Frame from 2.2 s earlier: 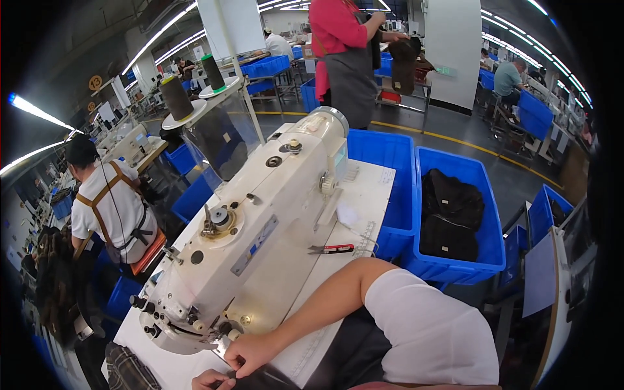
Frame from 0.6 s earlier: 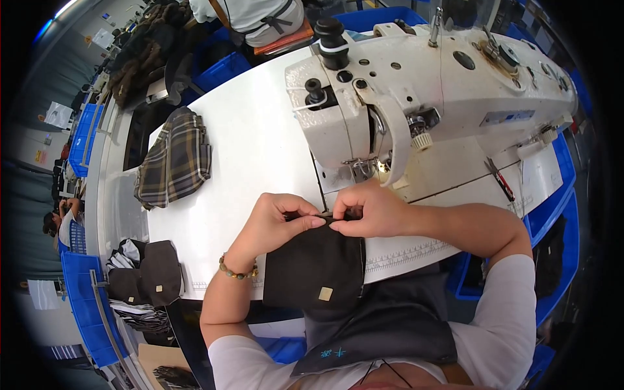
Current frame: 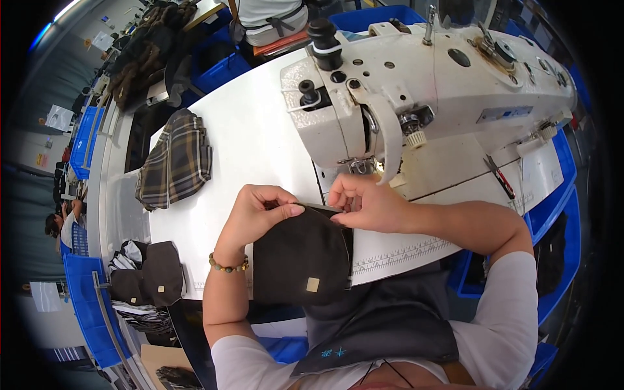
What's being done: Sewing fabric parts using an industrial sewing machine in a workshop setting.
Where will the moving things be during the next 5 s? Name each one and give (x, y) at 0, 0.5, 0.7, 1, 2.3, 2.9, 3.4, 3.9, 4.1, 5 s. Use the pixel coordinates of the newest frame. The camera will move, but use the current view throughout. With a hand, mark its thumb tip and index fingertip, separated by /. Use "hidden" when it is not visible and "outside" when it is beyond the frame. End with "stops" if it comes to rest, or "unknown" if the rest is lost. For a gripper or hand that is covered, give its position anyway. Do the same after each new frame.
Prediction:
dark brown lined fabric panel with gold tag: (302, 257) (300, 255) (302, 254) (305, 254) (292, 272) (298, 219) (296, 215) (269, 206) stops
left hand: (300, 209)/(296, 208) (298, 205)/(293, 205) (298, 206)/(294, 207) (298, 208)/(294, 207) (308, 221)/(306, 223) (332, 160)/(334, 146) (325, 160)/(329, 149) (319, 219)/(335, 188) (316, 216)/(338, 188) (332, 188)/(330, 178)
right hand: (333, 222)/(335, 206) (334, 229)/(335, 221) (334, 225)/(340, 218) (333, 220)/(344, 216) (348, 248)/(331, 251) (367, 199)/(354, 185) (367, 194)/(357, 183) (364, 197)/(363, 190) (365, 197)/(365, 190) (364, 219)/(350, 201)

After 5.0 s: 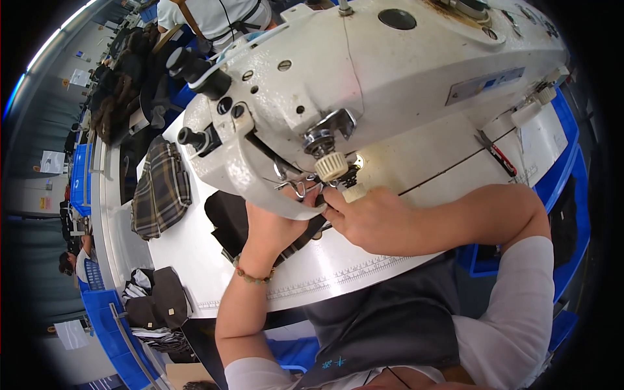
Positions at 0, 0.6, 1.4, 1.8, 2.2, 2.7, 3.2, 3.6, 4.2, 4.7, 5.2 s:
dark brown lined fabric panel with gold tag: (244, 222) (248, 221) (257, 225) (253, 224) (261, 232) (272, 238) (273, 227) (277, 224) (284, 235) (290, 219) (291, 220)
left hand: (308, 195)/(304, 186) (311, 200)/(316, 186) (318, 206)/(327, 187) (308, 210)/(316, 191) (314, 221)/(323, 193) (318, 205)/(326, 183) (316, 227)/(325, 203) (320, 228)/(328, 205) (324, 211)/(329, 195) (331, 265)/(306, 255) (292, 248)/(288, 230)
right hand: (348, 223)/(330, 206) (351, 226)/(334, 208) (345, 232)/(348, 223) (344, 225)/(341, 215) (348, 232)/(333, 212) (349, 228)/(339, 208) (347, 234)/(342, 225) (345, 236)/(344, 225) (353, 226)/(354, 215) (349, 218)/(352, 212) (352, 233)/(342, 214)

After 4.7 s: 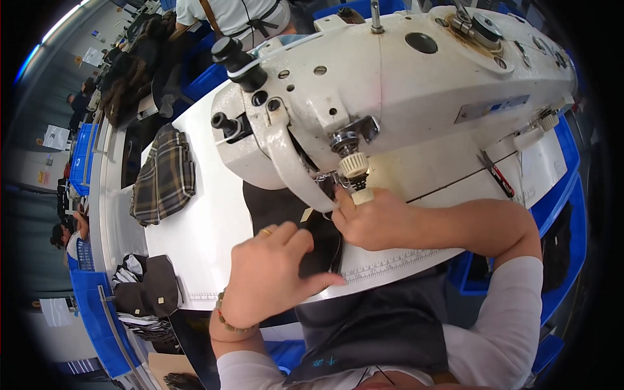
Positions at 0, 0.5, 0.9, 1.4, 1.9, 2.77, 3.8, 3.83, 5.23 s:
dark brown lined fabric panel with gold tag: (293, 218) (295, 220) (300, 219) (294, 223) (295, 226) (289, 200) (273, 199) stops
left hand: (330, 266)/(306, 255) (293, 246)/(292, 228) (317, 252)/(312, 217) (323, 258)/(336, 227) (323, 257)/(339, 227) (321, 222)/(324, 197) (317, 214)/(327, 195) (318, 211)/(328, 191) (319, 214)/(325, 199)
right hand: (350, 224)/(353, 218) (351, 238)/(343, 219) (351, 262)/(346, 244) (353, 276)/(354, 260) (354, 276)/(356, 260) (353, 238)/(351, 223) (344, 232)/(346, 225) (343, 230)/(347, 223) (344, 237)/(333, 224)

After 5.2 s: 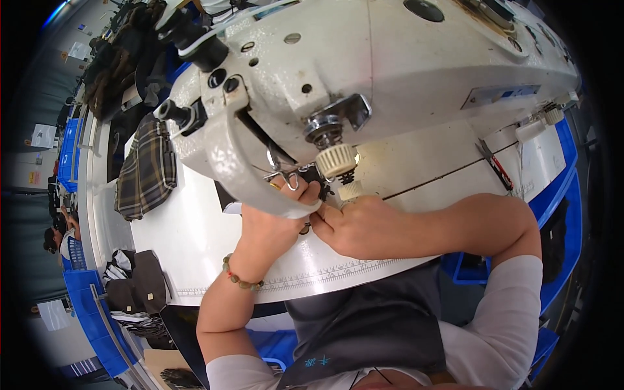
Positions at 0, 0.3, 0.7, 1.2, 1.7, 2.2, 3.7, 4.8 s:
dark brown lined fabric panel with gold tag: (255, 187) (254, 188) (251, 189) (238, 194) (242, 200) (243, 190) (294, 273) (310, 269)
left hand: (306, 203)/(312, 188) (304, 206)/(310, 192) (310, 199)/(317, 183) (293, 201)/(301, 181) (314, 207)/(318, 187) (313, 197)/(319, 173) (290, 222)/(280, 210) (309, 227)/(307, 219)
right hand: (333, 228)/(321, 215) (336, 229)/(326, 216) (337, 229)/(330, 218) (334, 218)/(336, 213) (344, 230)/(339, 221) (340, 216)/(340, 208) (320, 221)/(329, 218) (322, 221)/(337, 217)

